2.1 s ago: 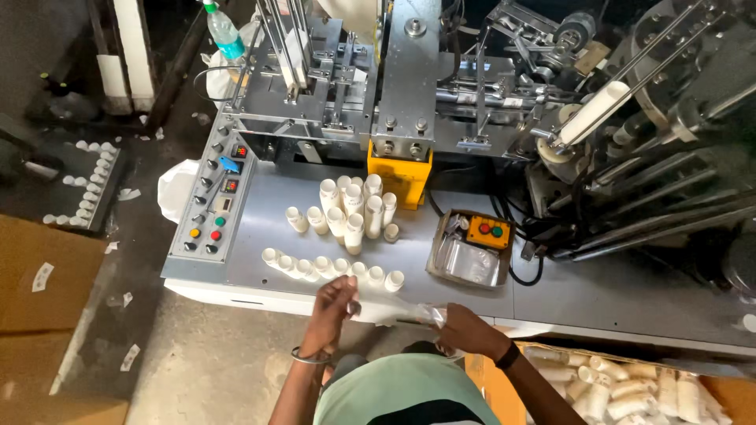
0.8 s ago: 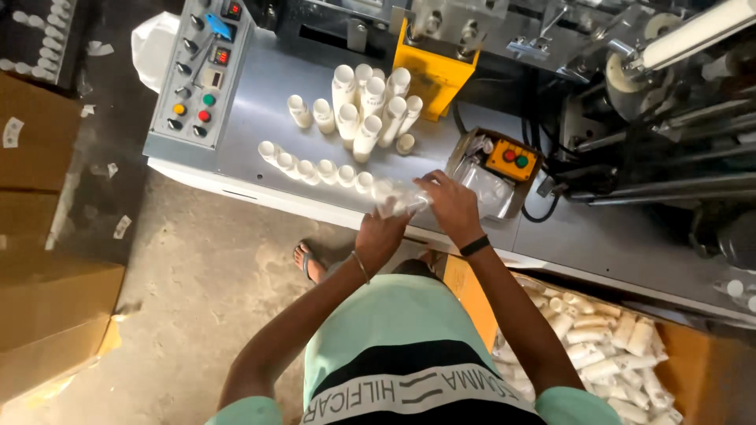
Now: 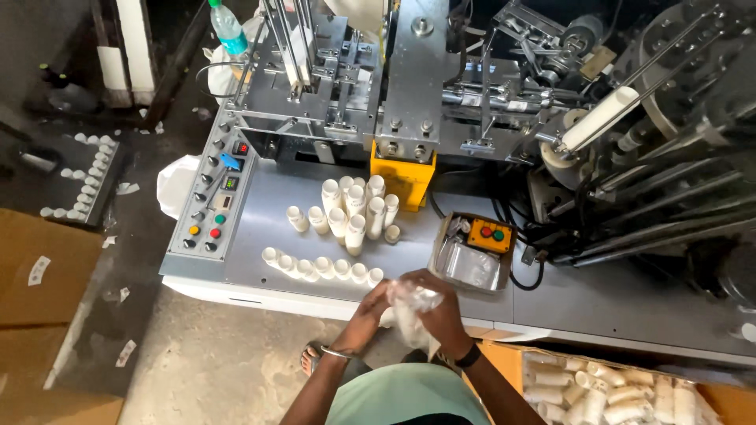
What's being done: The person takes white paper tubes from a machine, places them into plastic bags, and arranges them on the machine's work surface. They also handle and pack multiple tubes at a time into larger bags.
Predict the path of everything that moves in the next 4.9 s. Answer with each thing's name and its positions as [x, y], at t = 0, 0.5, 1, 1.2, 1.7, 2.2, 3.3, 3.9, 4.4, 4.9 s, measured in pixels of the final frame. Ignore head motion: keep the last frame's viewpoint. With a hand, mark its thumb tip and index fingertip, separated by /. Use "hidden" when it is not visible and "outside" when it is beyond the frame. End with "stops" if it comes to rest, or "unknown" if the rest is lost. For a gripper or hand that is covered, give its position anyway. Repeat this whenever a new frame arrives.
bunch of clear plastic bags: [422, 299] [432, 325] [436, 329] [419, 330] [448, 310] [415, 316] [393, 320] [411, 290] [484, 363] [424, 332]
short white paper cup stack: [376, 277] [376, 277] [376, 277] [376, 277] [376, 277] [376, 277] [380, 298] [381, 332] hidden hidden
clear plastic sleeve: hidden hidden hidden hidden [375, 308] [380, 284] [384, 299] [382, 327] hidden hidden
left hand: [393, 299]/[404, 290] [424, 313]/[423, 310] [429, 325]/[420, 330] [414, 309]/[399, 328] [316, 275]/[322, 285] [369, 294]/[367, 293] [374, 326]/[374, 305] [388, 296]/[386, 282] [423, 349]/[423, 338] [413, 330]/[413, 331]
right hand: [405, 294]/[402, 283] [431, 342]/[429, 301] [430, 343]/[433, 296] [409, 341]/[413, 331] [446, 318]/[441, 303] [401, 312]/[399, 309] [396, 328]/[391, 315] [393, 291]/[392, 282] [490, 363]/[485, 352] [419, 356]/[418, 307]

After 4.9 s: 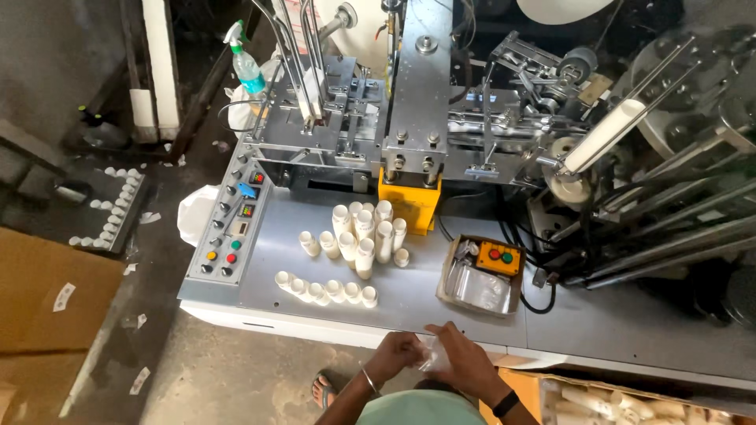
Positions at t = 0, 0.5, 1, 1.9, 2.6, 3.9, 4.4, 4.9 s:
bunch of clear plastic bags: [432, 353] [444, 339] [412, 347] [382, 296] [378, 360] [436, 356] [428, 355] [397, 354]
clear plastic sleeve: hidden [376, 337] [374, 313] [369, 294] hidden hidden hidden hidden
clear plastic sleeve: hidden hidden hidden hidden hidden hidden [361, 338] [367, 321]
left hand: [423, 352]/[422, 354] [322, 310]/[320, 322] [367, 324]/[365, 321] [380, 330]/[375, 311] [377, 345]/[376, 333] [429, 352]/[424, 359] [317, 309]/[315, 323] [362, 331]/[358, 329]
right hand: [427, 377]/[424, 326] [436, 352]/[440, 334] [396, 327]/[397, 329] [389, 296]/[380, 289] [374, 373]/[374, 361] [433, 367]/[430, 330] [430, 371]/[424, 353] [371, 355]/[365, 343]

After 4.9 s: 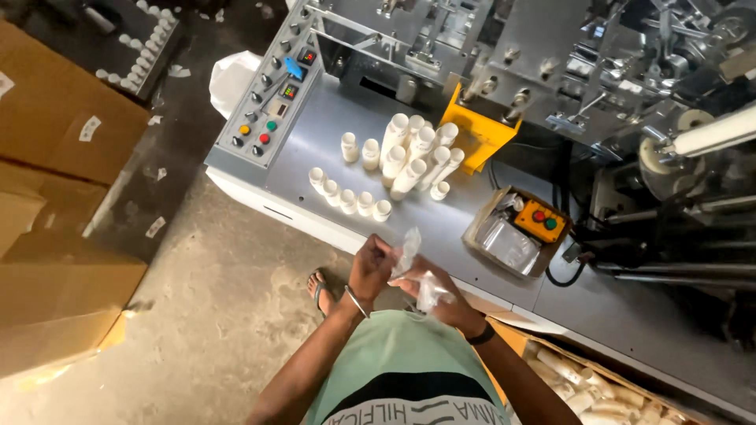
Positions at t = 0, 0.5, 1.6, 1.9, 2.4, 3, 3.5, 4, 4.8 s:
bunch of clear plastic bags: [431, 293] [402, 268] [431, 228] [443, 250] [452, 291] [461, 266] [432, 257] [390, 224] [381, 251]
short white paper cup stack: [382, 211] [382, 211] [404, 254] [448, 286] hidden hidden hidden hidden hidden
short white paper cup stack: [365, 204] [365, 204] [365, 204] [365, 204] [365, 204] [365, 204] [365, 204] [365, 204] [398, 242]
clear plastic sleeve: [408, 251] [385, 228] [402, 251] [443, 285] hidden hidden hidden hidden hidden
clear plastic sleeve: hidden hidden hidden hidden hidden [406, 234] [395, 228] [373, 217] [403, 247]
left hand: [399, 259]/[395, 257] [389, 260]/[388, 252] [400, 225]/[406, 216] [428, 248]/[428, 243] [444, 291]/[438, 293] [351, 208]/[354, 211] [381, 241]/[378, 238] [377, 241]/[376, 225] [384, 244]/[389, 228]
right hand: [405, 286]/[400, 273] [410, 257]/[403, 248] [423, 221]/[420, 206] [430, 259]/[447, 227] [454, 303]/[463, 269] [464, 272]/[461, 262] [399, 263]/[394, 264] [398, 228]/[378, 205] [360, 264]/[369, 256]

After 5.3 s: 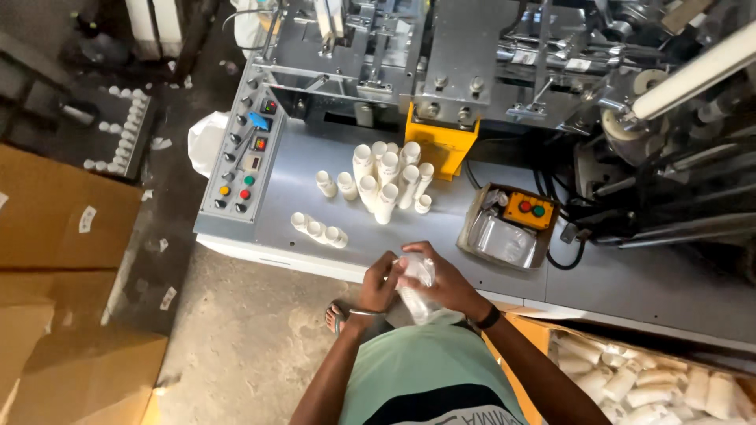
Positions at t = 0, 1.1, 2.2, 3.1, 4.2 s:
bunch of clear plastic bags: [418, 270] [456, 293] [338, 254] [333, 260] [431, 285]
short white paper cup stack: [335, 236] [335, 236] [324, 252] [314, 297] hidden
clear plastic sleeve: hidden [359, 278] [324, 254] [321, 293] hidden
left hand: [405, 264]/[402, 264] [275, 256]/[287, 265] [333, 292]/[336, 262] [327, 263]/[325, 245] [292, 225]/[292, 234]
right hand: [403, 273]/[404, 255] [445, 295]/[455, 293] [347, 253]/[333, 241] [317, 265]/[323, 247] [423, 300]/[426, 277]

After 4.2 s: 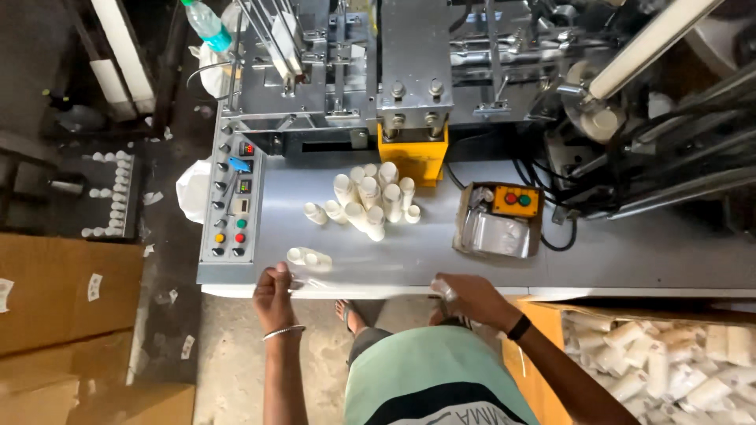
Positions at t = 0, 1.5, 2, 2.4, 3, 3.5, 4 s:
bunch of clear plastic bags: [443, 289] [315, 347] [360, 279] [538, 331] [569, 310] [604, 286] hidden
short white paper cup stack: [317, 260] hidden [351, 312] hidden hidden hidden hidden
clear plastic sleeve: [354, 287] hidden [354, 310] hidden hidden hidden hidden
long white paper cup stack: [647, 50] [647, 50] [647, 50] [647, 50] outside outside [588, 194]
left hand: [296, 267]/[298, 274] [339, 321]/[332, 313] [356, 280]/[358, 269] [473, 248]/[474, 231] [660, 14]/outside outside [495, 291]/[476, 229]
right hand: [439, 306]/[436, 283] [316, 342]/[307, 342] [348, 282]/[345, 266] [544, 332]/[537, 315] [542, 364]/[555, 352] [588, 290]/[602, 267] [483, 294]/[477, 280]

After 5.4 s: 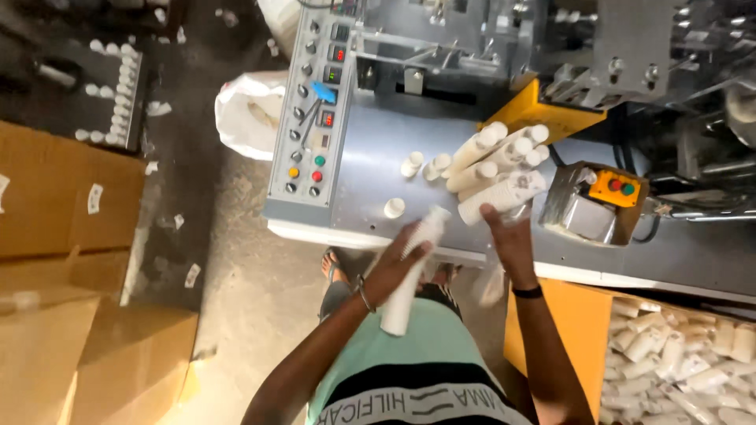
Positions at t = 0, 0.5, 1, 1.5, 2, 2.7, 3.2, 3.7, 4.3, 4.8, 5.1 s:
bunch of clear plastic bags: [510, 218] [414, 218] [431, 214] [437, 211] [461, 230] [444, 243] [460, 241] [487, 227] [499, 222] [468, 244] [462, 224]
long white paper cup stack: [412, 272] [363, 279] [383, 281] [381, 279] [387, 264] [407, 247] [455, 234] [453, 218] stops
short white paper cup stack: [501, 197] [409, 210] stops
short white paper cup stack: hidden hidden hidden hidden [445, 221] [426, 209] stops
few nested white paper cups: hidden hidden hidden hidden hidden hidden hidden hidden [487, 218] [448, 247] [426, 252]
left hand: [427, 246]/[422, 221] [359, 252]/[354, 235] [400, 256]/[385, 230] [378, 258]/[374, 234] [396, 265]/[397, 255] [410, 252]/[397, 237] [423, 269]/[416, 237] [412, 273]/[402, 254] [423, 278]/[415, 265] [443, 260]/[436, 238] [428, 264]/[417, 246]
right hand: [480, 211]/[492, 204] [400, 218]/[416, 202] [422, 211]/[417, 196] [419, 214]/[429, 199] [431, 238]/[433, 217] [433, 234]/[426, 228] [441, 239]/[454, 226] [478, 227]/[496, 211] [492, 213]/[492, 210] [455, 245]/[459, 233] [457, 221]/[471, 208]

